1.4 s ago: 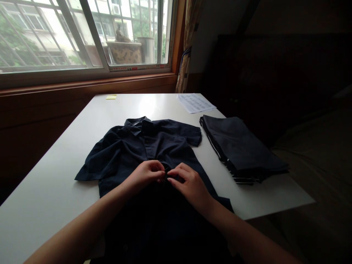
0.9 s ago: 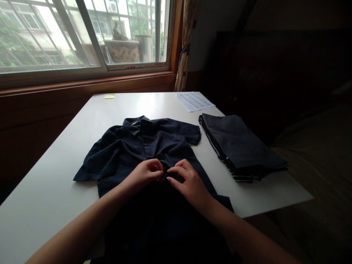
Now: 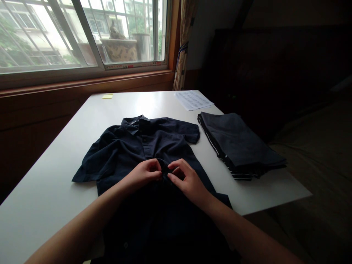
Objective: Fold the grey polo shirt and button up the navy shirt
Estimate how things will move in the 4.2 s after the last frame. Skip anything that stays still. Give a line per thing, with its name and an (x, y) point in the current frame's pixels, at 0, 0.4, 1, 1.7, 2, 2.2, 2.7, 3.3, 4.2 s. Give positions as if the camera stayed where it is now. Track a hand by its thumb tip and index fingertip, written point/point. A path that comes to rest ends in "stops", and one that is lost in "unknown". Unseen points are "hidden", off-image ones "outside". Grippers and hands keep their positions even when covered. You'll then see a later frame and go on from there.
right hand: (171, 175)/(169, 169) (168, 181)/(167, 177) (173, 174)/(171, 174) (172, 175)/(169, 175) (172, 174)/(168, 175) stops

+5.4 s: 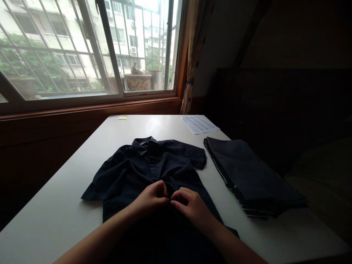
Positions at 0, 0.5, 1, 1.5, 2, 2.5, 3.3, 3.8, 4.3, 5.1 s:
left hand: (170, 200)/(166, 195) (170, 203)/(168, 198) (169, 201)/(167, 197) (170, 203)/(167, 196) (171, 202)/(166, 197) (170, 200)/(167, 197) (171, 198)/(169, 196) (172, 196)/(171, 192) (167, 195)/(175, 187) (148, 172)/(150, 163)
right hand: (174, 203)/(173, 203) (174, 203)/(173, 203) (174, 203)/(173, 202) (174, 202)/(174, 202) (175, 203)/(174, 203) (175, 202)/(174, 202) (179, 196)/(176, 192) (178, 199)/(176, 193) (174, 209)/(173, 201) (176, 244)/(162, 221)

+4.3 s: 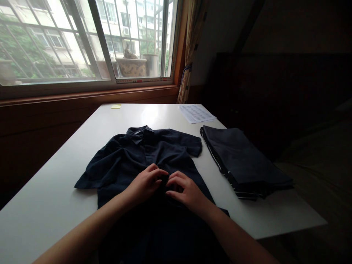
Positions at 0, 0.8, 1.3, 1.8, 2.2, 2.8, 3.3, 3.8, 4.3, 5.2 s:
navy short-sleeved button shirt: (155, 181) (155, 182) (156, 182) (155, 177) (155, 170) stops
left hand: (161, 181)/(169, 174) (142, 161)/(144, 152) (137, 153)/(136, 146) (137, 142)/(134, 137) (137, 137)/(134, 133) (136, 160)/(139, 155) (146, 189)/(144, 189) (160, 177)/(156, 181) (150, 190)/(155, 189) (160, 184)/(161, 186)
right hand: (168, 194)/(167, 188) (168, 225)/(155, 206) (177, 164)/(174, 155) (175, 152)/(173, 144) (172, 145)/(171, 139) (174, 160)/(172, 154) (178, 169)/(175, 170) (185, 166)/(181, 163) (184, 170)/(180, 168) (179, 168)/(177, 174)

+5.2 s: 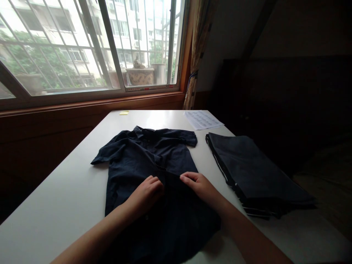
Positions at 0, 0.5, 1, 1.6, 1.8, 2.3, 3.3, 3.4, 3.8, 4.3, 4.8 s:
right hand: (181, 177)/(179, 182) (179, 178)/(177, 182) (177, 180)/(175, 183) (174, 182)/(174, 191) (174, 183)/(172, 188) (175, 183)/(175, 188) (169, 195)/(169, 195) (169, 194)/(170, 195) (172, 191)/(174, 195) (171, 194)/(171, 197) (170, 195)/(170, 198)

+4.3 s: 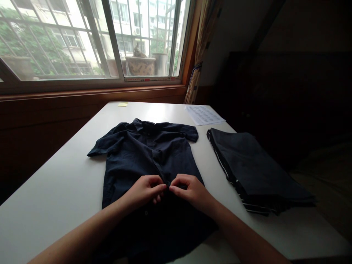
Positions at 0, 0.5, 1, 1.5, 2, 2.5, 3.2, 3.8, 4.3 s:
left hand: (169, 186)/(165, 191) (168, 188)/(165, 193) (166, 186)/(162, 189) (167, 186)/(164, 191) (166, 185)/(164, 189) (161, 190)/(165, 187) (161, 188)/(163, 188) (163, 187)/(161, 184) (164, 187)/(161, 184)
right hand: (171, 189)/(171, 191) (170, 189)/(170, 192) (178, 181)/(179, 184) (173, 201)/(170, 189) (175, 190)/(169, 189) (177, 178)/(176, 183) (176, 178)/(175, 181) (170, 187)/(166, 186) (169, 184)/(168, 185)

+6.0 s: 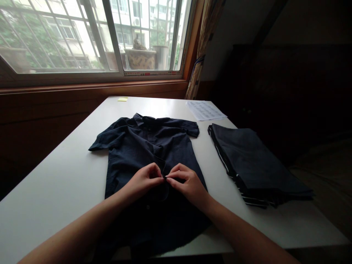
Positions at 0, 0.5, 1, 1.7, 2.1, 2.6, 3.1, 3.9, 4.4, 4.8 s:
left hand: (166, 180)/(162, 178) (166, 180)/(161, 178) (164, 181)/(162, 178) (165, 181)/(161, 176) (164, 180)/(161, 175) (165, 179)/(161, 175) (165, 178)/(162, 174) (165, 180)/(161, 176) (165, 180)/(163, 173) (163, 180)/(169, 176)
right hand: (169, 179)/(165, 179) (170, 179)/(165, 177) (166, 183)/(164, 180) (166, 183)/(163, 178) (167, 179)/(165, 178) (168, 178)/(166, 177) (169, 177)/(166, 177) (169, 188)/(167, 171) (173, 184)/(169, 172) (170, 189)/(164, 181)

